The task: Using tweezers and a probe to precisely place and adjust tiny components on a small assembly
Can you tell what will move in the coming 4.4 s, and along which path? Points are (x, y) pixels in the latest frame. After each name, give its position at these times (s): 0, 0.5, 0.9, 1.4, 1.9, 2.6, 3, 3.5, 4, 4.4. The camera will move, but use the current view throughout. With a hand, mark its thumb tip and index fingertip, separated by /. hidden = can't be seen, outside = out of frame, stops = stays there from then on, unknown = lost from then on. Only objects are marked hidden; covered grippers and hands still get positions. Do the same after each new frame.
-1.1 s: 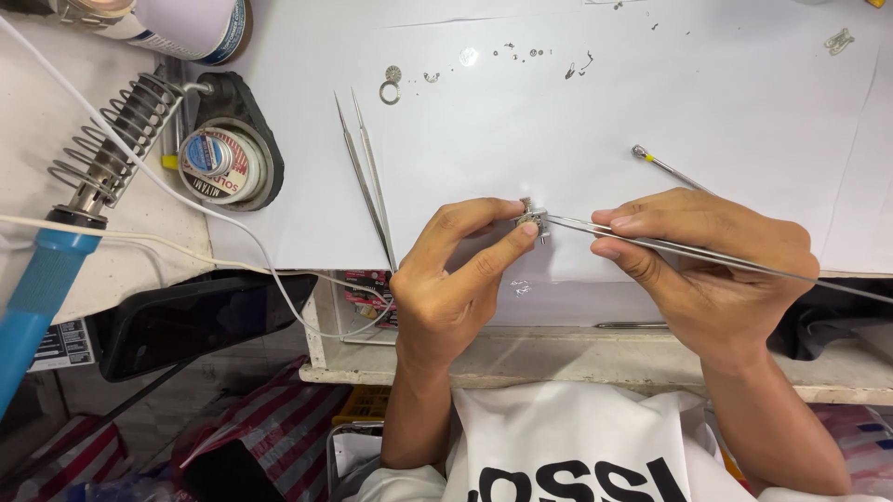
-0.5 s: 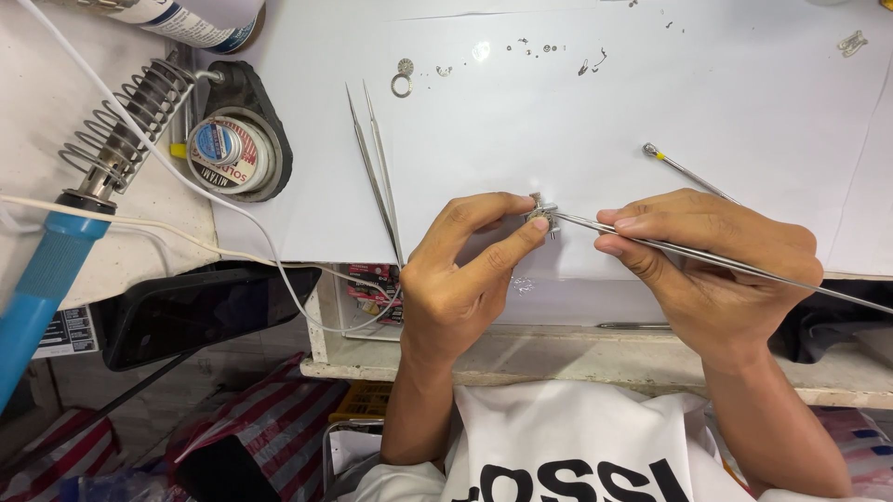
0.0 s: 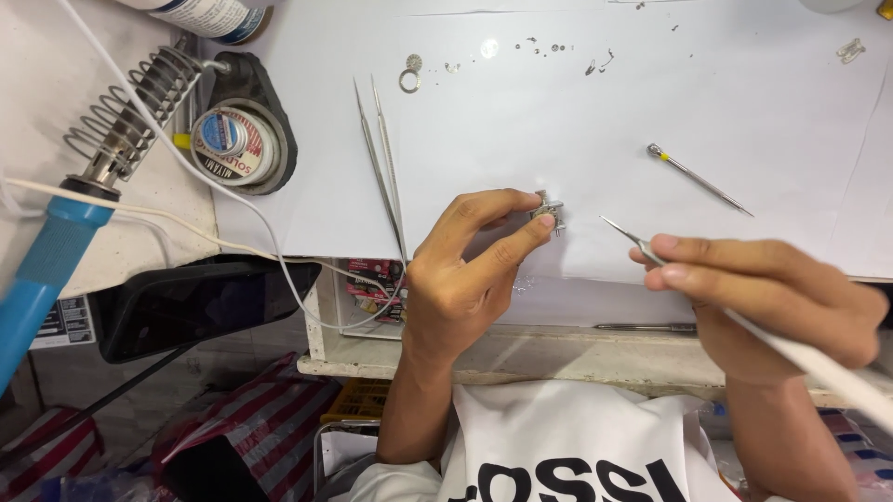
long steel tweezers: (760, 332) (636, 332) (626, 329) (622, 327) (623, 327) (755, 241) (730, 146) (724, 144) stops
right hand: (679, 271)/(667, 264) (614, 277)/(595, 291) (614, 265)/(585, 285) (611, 259)/(582, 287) (606, 266)/(584, 289) (688, 213)/(685, 223) (694, 172)/(635, 192) (698, 177)/(631, 193) (693, 172)/(633, 188) (637, 159)/(627, 184)

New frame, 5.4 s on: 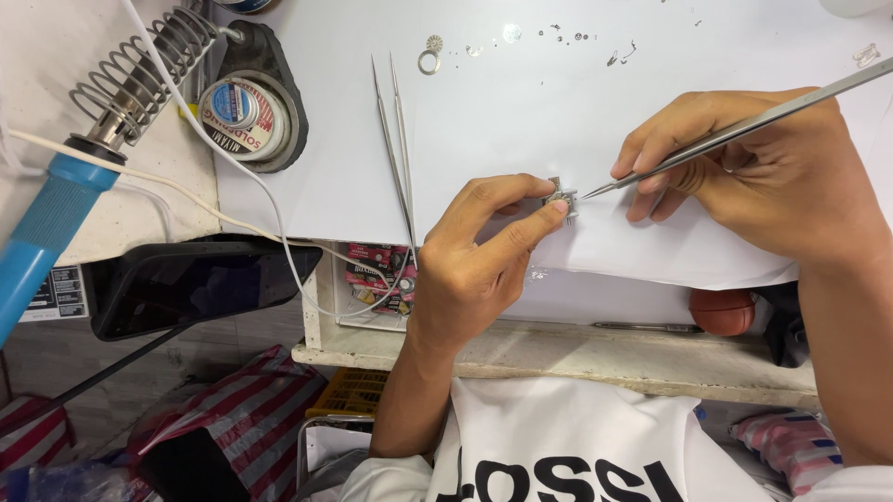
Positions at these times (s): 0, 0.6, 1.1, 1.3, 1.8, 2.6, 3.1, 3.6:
long steel tweezers: (737, 131) (738, 132) (751, 155) (737, 245) (662, 300) (655, 302) stops
right hand: (681, 157)/(645, 175) (695, 168)/(634, 178) (683, 171)/(658, 181) (679, 243)/(701, 216) (616, 255)/(645, 267) (609, 254)/(639, 266) stops

